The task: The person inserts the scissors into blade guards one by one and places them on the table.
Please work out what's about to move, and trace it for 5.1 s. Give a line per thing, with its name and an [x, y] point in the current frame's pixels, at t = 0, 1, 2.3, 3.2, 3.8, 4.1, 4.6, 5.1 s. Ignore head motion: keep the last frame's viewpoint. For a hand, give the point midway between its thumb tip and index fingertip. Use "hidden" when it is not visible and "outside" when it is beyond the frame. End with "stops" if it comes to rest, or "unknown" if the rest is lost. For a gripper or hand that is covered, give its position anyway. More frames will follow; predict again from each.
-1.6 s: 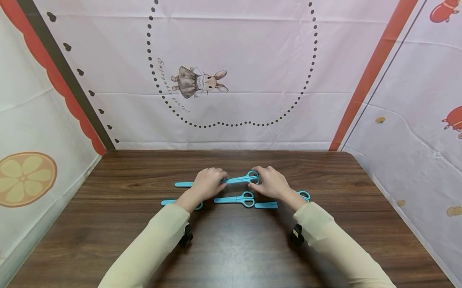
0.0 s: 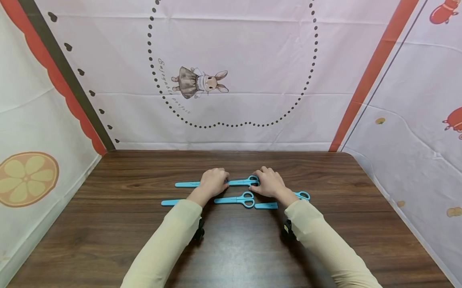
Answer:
left hand: [226, 183] [228, 183] [255, 197] [263, 208] [263, 208] [264, 207] [265, 204] [261, 202]
right hand: [248, 182] [255, 179] [281, 183] [293, 194] [298, 196] [300, 196] [302, 193] [299, 191]

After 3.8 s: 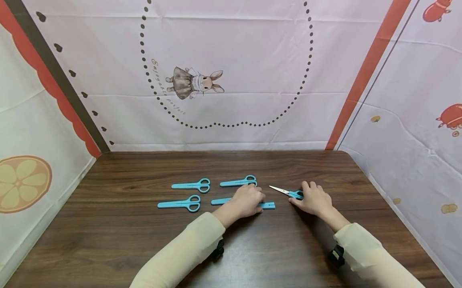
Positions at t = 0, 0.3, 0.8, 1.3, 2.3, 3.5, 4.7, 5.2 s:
blue-handled scissors: [290, 194] [291, 193] [293, 192] [291, 191] [275, 191] [253, 195] [242, 196] [240, 195]
blue blade guard: [265, 206] [266, 205] [267, 204] [264, 202] [243, 200] [218, 194] [225, 194] [225, 193]
left hand: [261, 208] [261, 207] [263, 204] [258, 203] [239, 201] [214, 196] [220, 195] [220, 194]
right hand: [295, 196] [297, 195] [299, 193] [297, 191] [279, 189] [259, 190] [249, 192] [246, 190]

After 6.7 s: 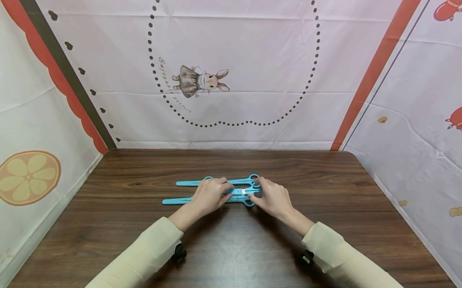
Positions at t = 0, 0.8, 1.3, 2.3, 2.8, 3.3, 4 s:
blue-handled scissors: [247, 191] [247, 191] [247, 192] [263, 190] [273, 187] [280, 190] [284, 192]
blue blade guard: [235, 192] [237, 192] [239, 192] [251, 191] [261, 189] [269, 192] [273, 194]
left hand: [230, 192] [232, 191] [234, 193] [243, 192] [253, 191] [262, 194] [265, 196]
right hand: [249, 189] [249, 188] [250, 189] [266, 187] [275, 186] [283, 188] [288, 190]

